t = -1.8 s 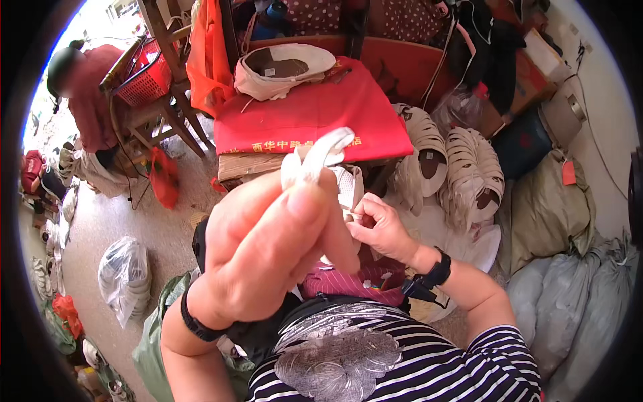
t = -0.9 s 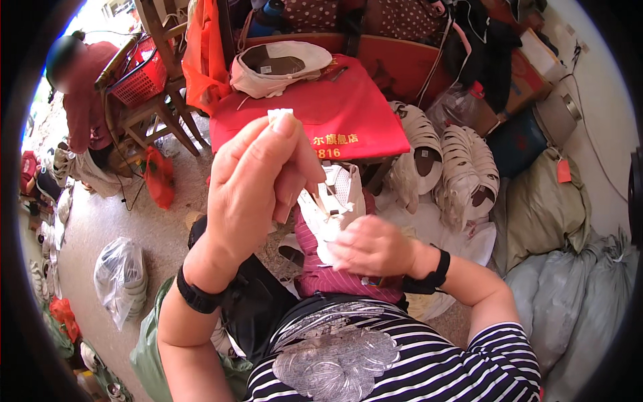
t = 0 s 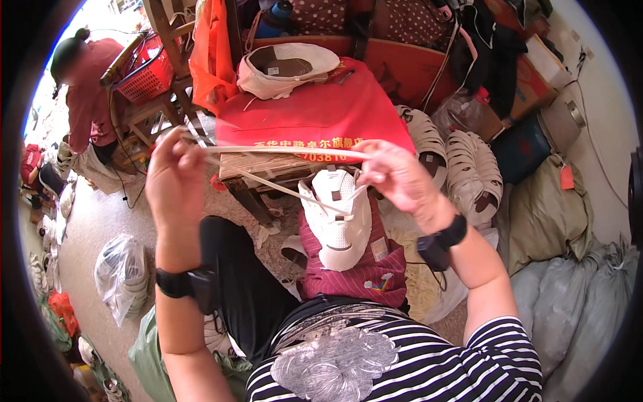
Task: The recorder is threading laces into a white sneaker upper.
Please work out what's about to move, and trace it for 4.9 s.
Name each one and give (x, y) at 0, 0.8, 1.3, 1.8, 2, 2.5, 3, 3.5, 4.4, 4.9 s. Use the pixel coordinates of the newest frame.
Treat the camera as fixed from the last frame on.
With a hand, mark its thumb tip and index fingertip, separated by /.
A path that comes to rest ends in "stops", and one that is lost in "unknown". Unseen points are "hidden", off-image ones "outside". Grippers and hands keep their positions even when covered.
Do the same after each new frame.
white shoelace: (296, 176) (337, 211) (335, 218) (334, 223) (332, 222) (336, 214) (340, 220) (329, 199) (338, 204) (329, 204)
left hand: (168, 136)/(177, 135) (253, 208)/(256, 193) (306, 207)/(315, 223) (314, 228)/(320, 242) (311, 227)/(315, 242) (312, 217)/(311, 210) (326, 221)/(318, 216) (325, 175)/(326, 179) (311, 172)/(315, 216) (285, 172)/(299, 209)
right hand: (370, 150)/(359, 148) (429, 198)/(425, 196) (357, 209)/(358, 217) (352, 210)/(360, 209) (354, 217)/(360, 213) (356, 210)/(349, 201) (351, 212)/(356, 204) (338, 189)/(344, 199) (374, 184)/(365, 167) (358, 216)/(357, 205)

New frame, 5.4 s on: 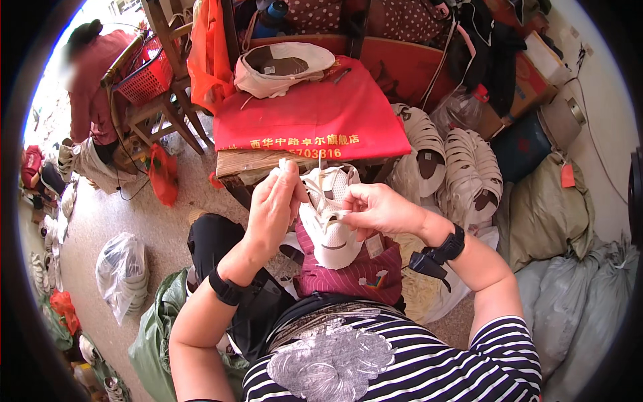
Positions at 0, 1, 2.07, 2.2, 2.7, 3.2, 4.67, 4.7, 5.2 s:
white shoelace: (321, 204) (321, 201) (336, 205) (335, 206) (342, 208) (389, 193) (330, 210) (330, 210) (332, 216)
left hand: (285, 163)/(296, 202) (255, 101)/(301, 144) (195, 183)/(198, 173) (265, 199)/(269, 197) (314, 225)/(323, 215) (315, 224)/(320, 212) (295, 208)/(294, 207) (299, 211)/(299, 210) (301, 210)/(310, 223)
right hand: (342, 219)/(349, 217) (314, 184)/(305, 192) (481, 180)/(477, 177) (446, 178)/(441, 177) (402, 171)/(395, 174) (524, 122)/(529, 132) (350, 182)/(348, 186) (354, 179)/(352, 182) (356, 204)/(358, 209)

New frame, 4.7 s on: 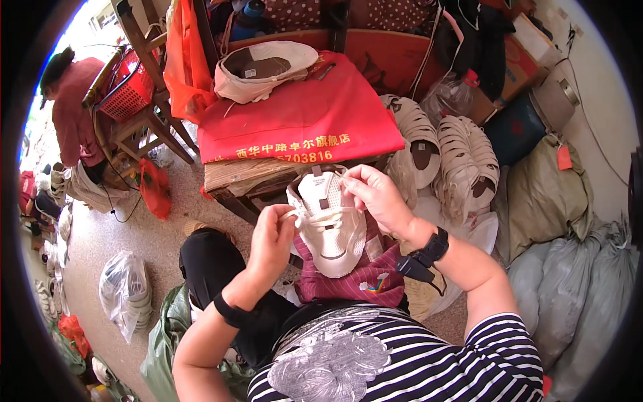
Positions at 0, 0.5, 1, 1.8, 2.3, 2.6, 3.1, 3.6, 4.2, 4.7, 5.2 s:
white shoelace: (323, 214) (326, 220) (325, 221) (325, 220) (322, 215) (331, 220) (306, 208) (317, 213) (311, 213) (298, 222) (296, 227)
left hand: (292, 218)/(292, 217) (294, 217)/(304, 229) (300, 232)/(298, 233) (303, 226)/(296, 230) (298, 224)/(296, 211) (314, 213)/(306, 217) (290, 156)/(295, 164) (296, 204)/(302, 199) (236, 184)/(255, 183) (249, 211)/(265, 212) (253, 217)/(269, 219)
right hand: (345, 181)/(343, 184) (350, 205)/(352, 210) (351, 209)/(349, 202) (347, 207)/(351, 203) (348, 204)/(345, 193) (341, 204)/(349, 198) (313, 184)/(314, 193) (307, 161)/(304, 176) (337, 167)/(341, 163) (342, 199)/(339, 195) (341, 201)/(337, 194)

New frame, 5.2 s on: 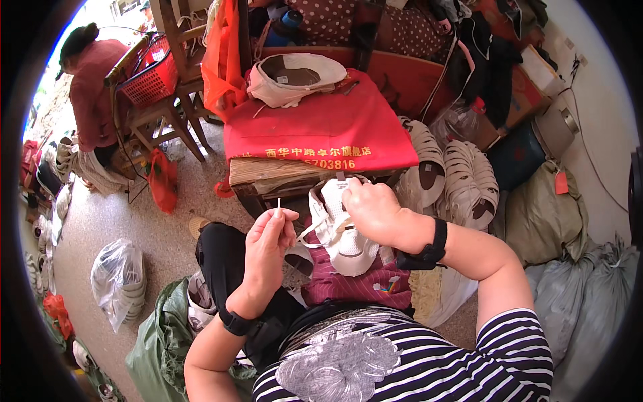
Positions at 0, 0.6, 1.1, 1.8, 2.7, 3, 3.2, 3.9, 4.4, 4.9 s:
white sneaker upper: (344, 226) (342, 227) (343, 229) (351, 242) (345, 233) (350, 230) (348, 233) stops
white shoelace: (316, 227) (315, 233) (317, 234) (228, 203) (335, 238) stops
left hand: (279, 213)/(294, 216) (286, 215)/(302, 218) (289, 217)/(297, 207) (330, 212)/(324, 188) (331, 217)/(323, 212) (333, 215)/(326, 210) (333, 217)/(330, 211) (333, 217)/(329, 211) (335, 218)/(334, 208) (332, 217)/(329, 211)
right hand: (358, 208)/(355, 201) (343, 206)/(339, 191) (332, 197)/(328, 191) (259, 208)/(256, 200) (356, 234)/(359, 230) (358, 198)/(359, 189) (353, 206)/(355, 196) (355, 212)/(357, 195) (348, 205)/(355, 206) (358, 208)/(358, 195)

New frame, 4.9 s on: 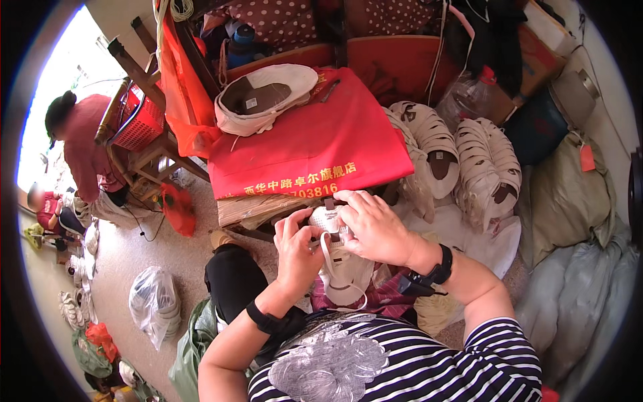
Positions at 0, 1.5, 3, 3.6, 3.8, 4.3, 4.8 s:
white shoelace: (331, 265) (338, 264) (344, 233) (325, 239) (324, 238) (326, 256) (331, 236)
left hand: (325, 240)/(320, 235) (329, 242)/(324, 233) (313, 248)/(304, 234) (271, 240)/(269, 237) (266, 242)/(264, 241) (318, 302)/(307, 305) (262, 245)/(255, 248)
right hand: (348, 231)/(346, 218) (348, 234)/(349, 228) (378, 209)/(377, 194) (365, 243)/(364, 234) (350, 233)/(350, 223) (342, 236)/(342, 225) (370, 226)/(373, 222)

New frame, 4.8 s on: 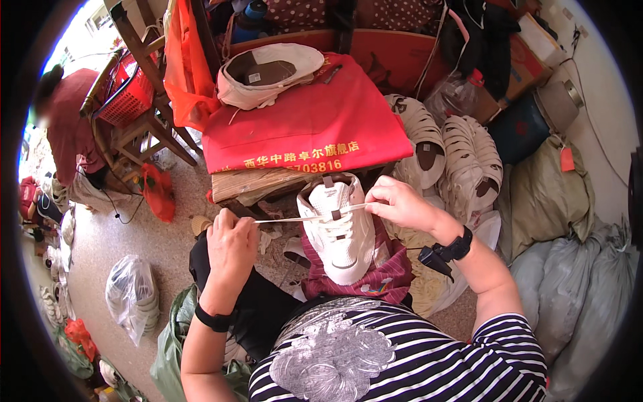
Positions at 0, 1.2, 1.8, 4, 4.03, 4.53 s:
left hand: (258, 224)/(250, 227) (230, 208)/(240, 214) (138, 237)/(143, 228) (314, 214)/(312, 219) (314, 212)/(314, 218) (294, 165)/(305, 173)
right hand: (369, 206)/(371, 203) (380, 213)/(376, 214) (452, 190)/(446, 184) (362, 207)/(353, 199) (361, 207)/(353, 199) (316, 173)/(318, 175)

